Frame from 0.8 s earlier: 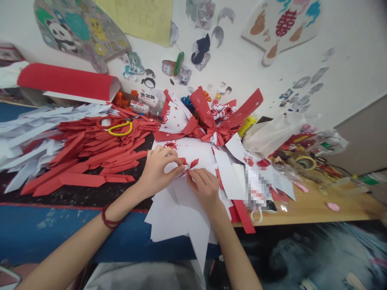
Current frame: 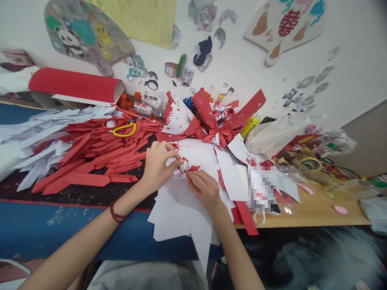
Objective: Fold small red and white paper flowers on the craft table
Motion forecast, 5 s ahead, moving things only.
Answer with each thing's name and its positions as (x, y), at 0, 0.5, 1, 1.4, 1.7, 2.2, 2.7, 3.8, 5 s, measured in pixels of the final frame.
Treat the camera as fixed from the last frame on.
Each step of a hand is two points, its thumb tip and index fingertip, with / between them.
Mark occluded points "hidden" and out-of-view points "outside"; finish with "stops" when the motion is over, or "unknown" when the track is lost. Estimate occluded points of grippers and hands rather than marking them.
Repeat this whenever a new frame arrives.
small red and white folded paper flower: (186, 168) (192, 160) (191, 163) (192, 164) (192, 165) (192, 163) (191, 163) (192, 163) (188, 160)
left hand: (185, 158)/(180, 160) (188, 168)/(181, 176) (189, 170)/(188, 166) (188, 171)/(191, 166) (188, 172)/(192, 167) (187, 171)/(192, 166) (185, 171)/(193, 166) (186, 171)/(193, 167) (187, 170)/(189, 169)
right hand: (190, 179)/(184, 176) (200, 171)/(196, 170) (199, 168)/(201, 172) (199, 168)/(200, 166) (196, 169)/(195, 170) (196, 170)/(194, 170) (197, 169)/(192, 169) (198, 172)/(193, 171) (195, 172)/(188, 169)

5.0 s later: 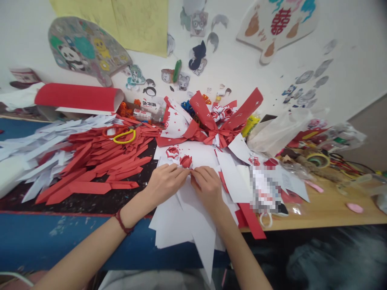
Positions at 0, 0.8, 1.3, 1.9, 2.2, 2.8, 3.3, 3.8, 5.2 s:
small red and white folded paper flower: (187, 164) (188, 170) (190, 171) (187, 171) (184, 169) (182, 169) (181, 171) (181, 171) (184, 174)
left hand: (186, 174)/(188, 173) (187, 176)/(187, 175) (186, 173)/(189, 173) (183, 171)/(183, 174) (180, 165)/(178, 168) (186, 169)/(182, 171) (182, 165)/(179, 167) (185, 172)/(181, 171) (182, 169)/(179, 171)
right hand: (195, 176)/(187, 173) (196, 175)/(190, 177) (199, 173)/(193, 175) (195, 170)/(190, 173) (187, 173)/(191, 173) (187, 176)/(185, 179) (187, 179)/(185, 184) (186, 179)/(186, 186) (185, 179)/(187, 189)

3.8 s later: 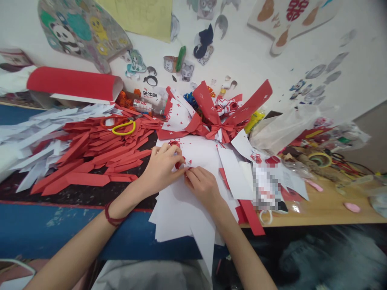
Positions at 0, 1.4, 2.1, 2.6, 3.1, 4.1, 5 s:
small red and white folded paper flower: (182, 165) (185, 169) (185, 169) (190, 161) stops
left hand: (186, 166)/(183, 166) (184, 164)/(180, 166) (180, 159)/(177, 161) (185, 174)/(184, 165) (188, 170)/(189, 167) (189, 170)/(190, 165) (189, 167)/(192, 165)
right hand: (188, 174)/(187, 181) (186, 174)/(188, 184) (188, 174)/(188, 181) (196, 167)/(193, 168) (197, 166)/(193, 160) (195, 169)/(191, 166) (196, 169)/(192, 167)

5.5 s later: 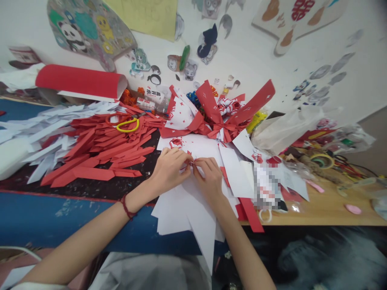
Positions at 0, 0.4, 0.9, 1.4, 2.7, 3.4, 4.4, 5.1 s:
left hand: (187, 164)/(190, 162) (189, 166)/(187, 168) (190, 168)/(190, 167) (190, 163)/(190, 165) (190, 158)/(187, 160) (188, 155)/(185, 151) (194, 164)/(194, 160) (191, 162)/(195, 161)
right hand: (196, 166)/(192, 167) (197, 167)/(193, 167) (200, 168)/(195, 168) (200, 163)/(197, 166) (194, 166)/(194, 171) (197, 166)/(196, 172) (200, 164)/(198, 161) (201, 164)/(198, 162)

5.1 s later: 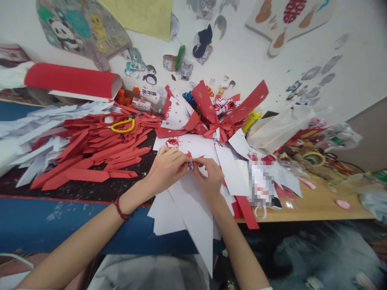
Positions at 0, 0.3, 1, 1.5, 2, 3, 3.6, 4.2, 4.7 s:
left hand: (187, 162)/(191, 160) (186, 161)/(188, 162) (183, 164)/(185, 164) (185, 164)/(184, 166) (186, 159)/(185, 162) (186, 158)/(183, 151) (185, 164)/(190, 161) (185, 164)/(189, 161) (183, 167)/(184, 172)
right hand: (197, 164)/(193, 161) (194, 165)/(190, 167) (194, 166)/(188, 167) (196, 166)/(189, 167) (190, 164)/(189, 163) (198, 161)/(198, 167) (194, 163)/(193, 161) (193, 165)/(190, 165) (192, 169)/(187, 174)

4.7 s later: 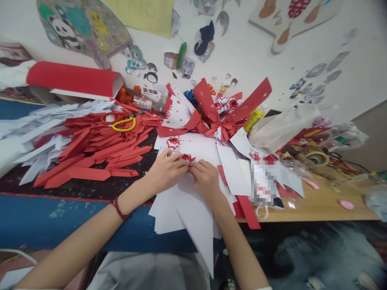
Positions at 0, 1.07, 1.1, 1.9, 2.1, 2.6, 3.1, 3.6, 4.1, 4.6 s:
left hand: (184, 166)/(185, 171) (187, 157)/(183, 161) (187, 156)/(182, 161) (189, 163)/(190, 159) (189, 163)/(191, 160) (184, 162)/(187, 162) (181, 170)/(180, 175) (181, 163)/(182, 164) (178, 166)/(178, 168) (183, 163)/(182, 164)
right hand: (193, 168)/(188, 173) (189, 168)/(189, 173) (189, 168)/(189, 174) (193, 166)/(191, 167) (194, 166)/(191, 167) (193, 165)/(190, 161) (190, 169)/(185, 174) (190, 166)/(186, 168) (189, 166)/(184, 170) (192, 164)/(189, 167)

